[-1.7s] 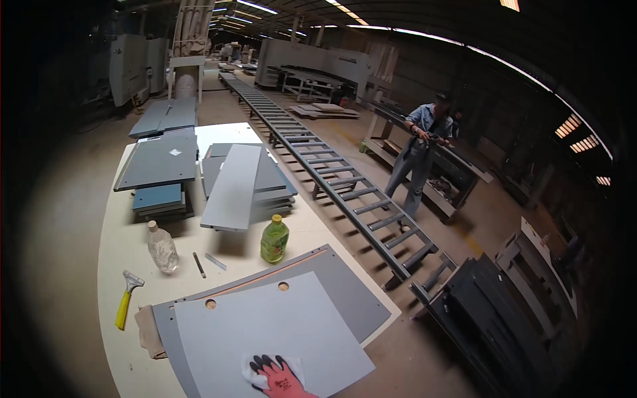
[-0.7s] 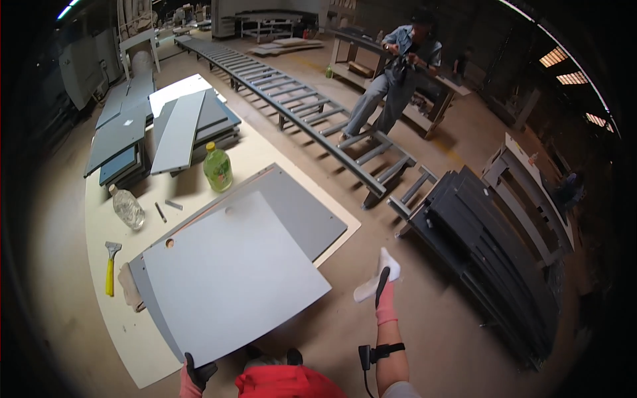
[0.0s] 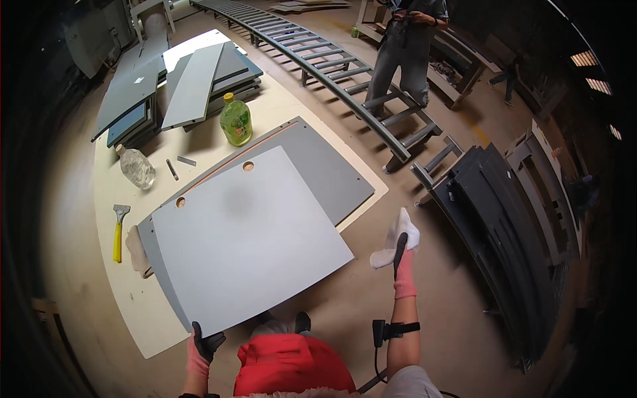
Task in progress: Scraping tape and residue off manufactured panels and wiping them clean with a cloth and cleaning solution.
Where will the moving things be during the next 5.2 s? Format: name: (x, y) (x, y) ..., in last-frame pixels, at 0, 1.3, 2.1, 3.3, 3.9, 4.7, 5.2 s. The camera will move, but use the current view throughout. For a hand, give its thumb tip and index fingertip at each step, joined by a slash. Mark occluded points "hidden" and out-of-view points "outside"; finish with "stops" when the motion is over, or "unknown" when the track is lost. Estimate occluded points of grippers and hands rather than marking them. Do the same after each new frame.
white wiping cloth: (397, 242) (367, 245) (239, 220) (280, 159) (389, 294) (342, 255) (297, 158)
left hand: (193, 324)/(207, 322) (199, 322)/(218, 317) (202, 327)/(219, 335) (265, 227)/(246, 208) (261, 220)/(245, 200) (261, 220)/(245, 201) (271, 224)/(253, 205)
right hand: (399, 247)/(400, 238) (354, 257)/(366, 241) (231, 239)/(231, 216) (264, 164)/(272, 149) (380, 290)/(391, 278) (324, 272)/(342, 254) (283, 168)/(292, 152)

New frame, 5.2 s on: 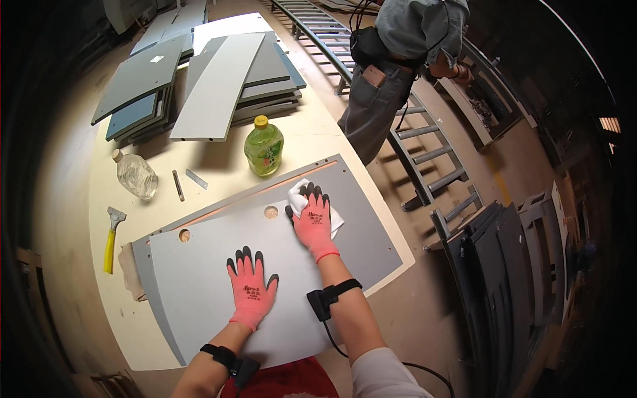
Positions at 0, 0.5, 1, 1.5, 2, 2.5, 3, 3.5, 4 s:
white wiping cloth: (311, 204) (306, 240) (278, 233) (244, 217) (175, 307) (270, 224) (203, 235) (291, 207) (216, 226)
left hand: (273, 280)/(255, 255) (259, 276)/(248, 256) (191, 363)/(172, 353) (209, 359)/(192, 352) (204, 359)/(183, 351) (195, 274)/(179, 257) (196, 265)/(179, 249) (195, 265)/(178, 248) (208, 255)/(195, 239)
right hand: (293, 214)/(306, 195) (287, 252)/(299, 231) (261, 242)/(277, 221) (231, 229)/(243, 211) (175, 328)/(166, 307) (251, 236)/(263, 215) (182, 251)/(187, 231) (268, 209)/(286, 194) (175, 231)/(184, 215)

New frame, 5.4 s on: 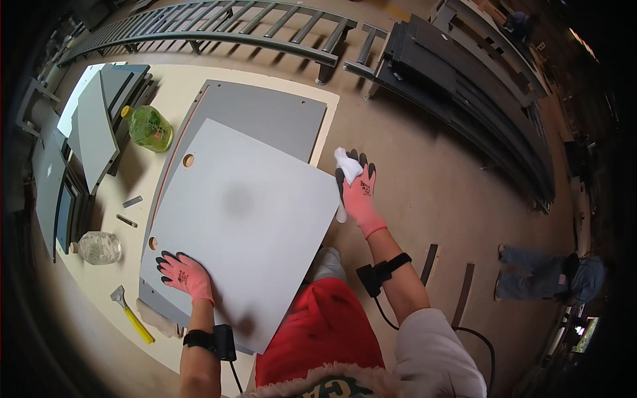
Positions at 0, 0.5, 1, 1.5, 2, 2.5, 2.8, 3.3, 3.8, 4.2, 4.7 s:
white wiping cloth: (346, 176) (224, 174) hidden hidden hidden hidden (265, 369) (76, 236) (78, 243) (78, 304) hidden
left hand: (179, 255)/(163, 254) (184, 245)/(169, 243) (268, 325)/(262, 336) (286, 346)/(282, 357) (306, 370)/(301, 380) (330, 380)/(321, 388) (298, 371)/(286, 370) (323, 355)/(318, 340) (349, 340)/(346, 331) (346, 326)/(349, 322) outside
right hand: (339, 181)/(346, 164) (244, 188)/(234, 164) (254, 341)/(231, 354) (279, 361)/(267, 378) (302, 374)/(296, 391) (318, 371)/(316, 385) (295, 343)/(284, 354) (75, 224)/(81, 223) (94, 235)/(70, 224) (96, 293)/(70, 281) outside

